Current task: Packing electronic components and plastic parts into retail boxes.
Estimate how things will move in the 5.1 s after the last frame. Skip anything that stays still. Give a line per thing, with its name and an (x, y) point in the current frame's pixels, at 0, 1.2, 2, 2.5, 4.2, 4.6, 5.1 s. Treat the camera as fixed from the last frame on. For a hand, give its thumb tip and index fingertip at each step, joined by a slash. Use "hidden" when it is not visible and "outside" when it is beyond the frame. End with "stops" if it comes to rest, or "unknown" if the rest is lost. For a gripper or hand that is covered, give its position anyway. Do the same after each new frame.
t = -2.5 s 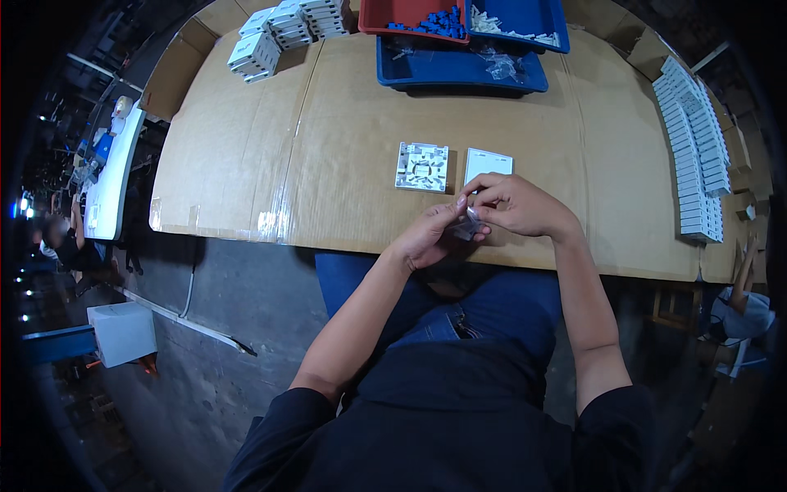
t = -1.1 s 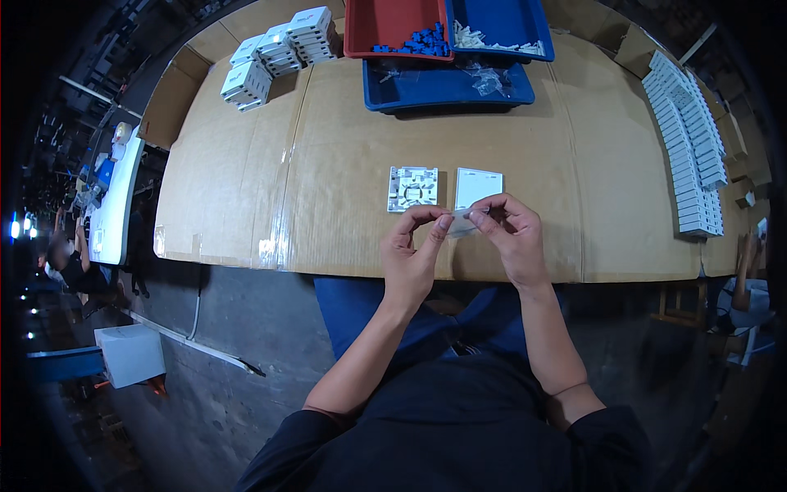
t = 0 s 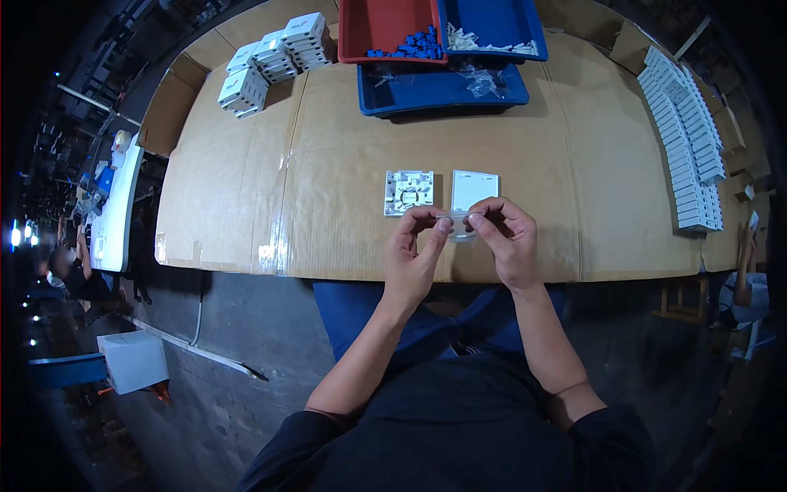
small clear plastic bag of parts: (459, 226) (456, 232) (456, 230) (448, 230) (442, 229) (413, 199) (405, 198)
left hand: (442, 221)/(440, 215) (447, 228)/(444, 221) (432, 220)/(435, 218) (430, 219)/(442, 225) (427, 237)/(426, 222) (399, 203)/(400, 190) (393, 204)/(392, 195)
right hand: (474, 218)/(472, 213) (462, 227)/(461, 224) (475, 219)/(464, 218) (473, 229)/(463, 224) (457, 232)/(449, 216) (433, 202)/(429, 189) (422, 194)/(426, 187)

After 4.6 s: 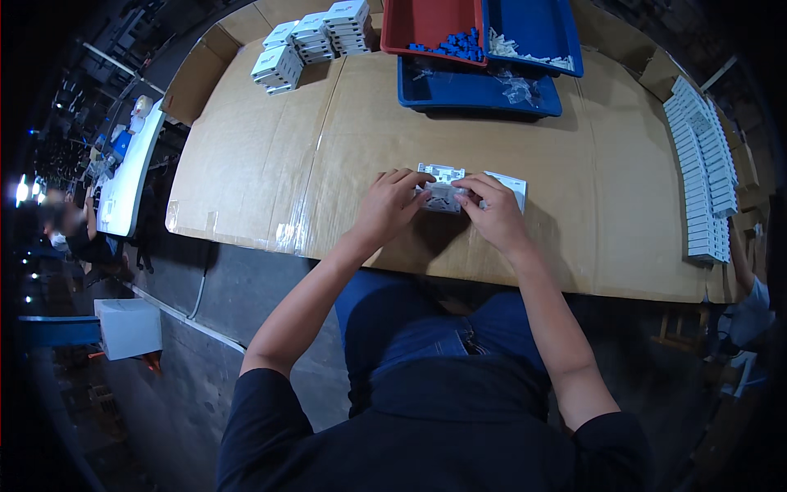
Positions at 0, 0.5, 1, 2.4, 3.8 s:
small clear plastic bag of parts: (443, 193) (432, 191) stops
left hand: (426, 196)/(428, 184) (420, 196)/(419, 188) (418, 214)/(418, 194) (435, 215)/(415, 164) (426, 207)/(411, 158)
right hand: (460, 200)/(457, 186) (450, 190)/(454, 184) (448, 191)/(450, 189) (464, 52)/(462, 45) (562, 124)/(566, 108)

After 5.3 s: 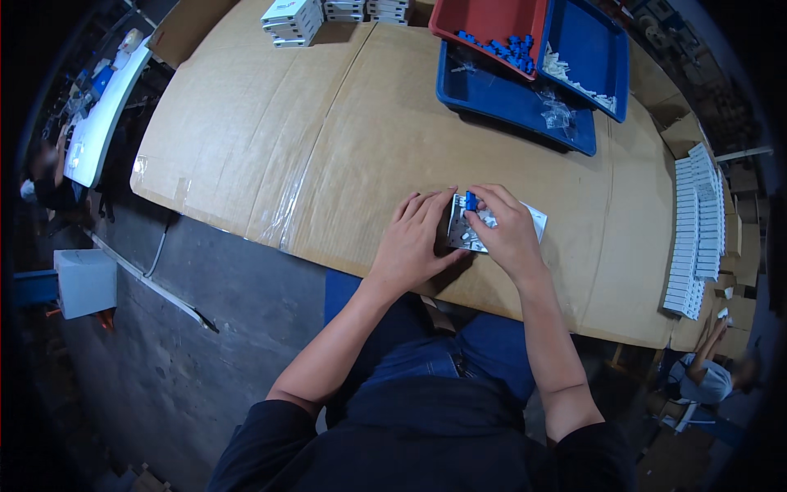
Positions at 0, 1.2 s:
flat white square plastic lid: (530, 224) (523, 239)
right hand: (470, 217)/(471, 192) (524, 273)/(532, 243)

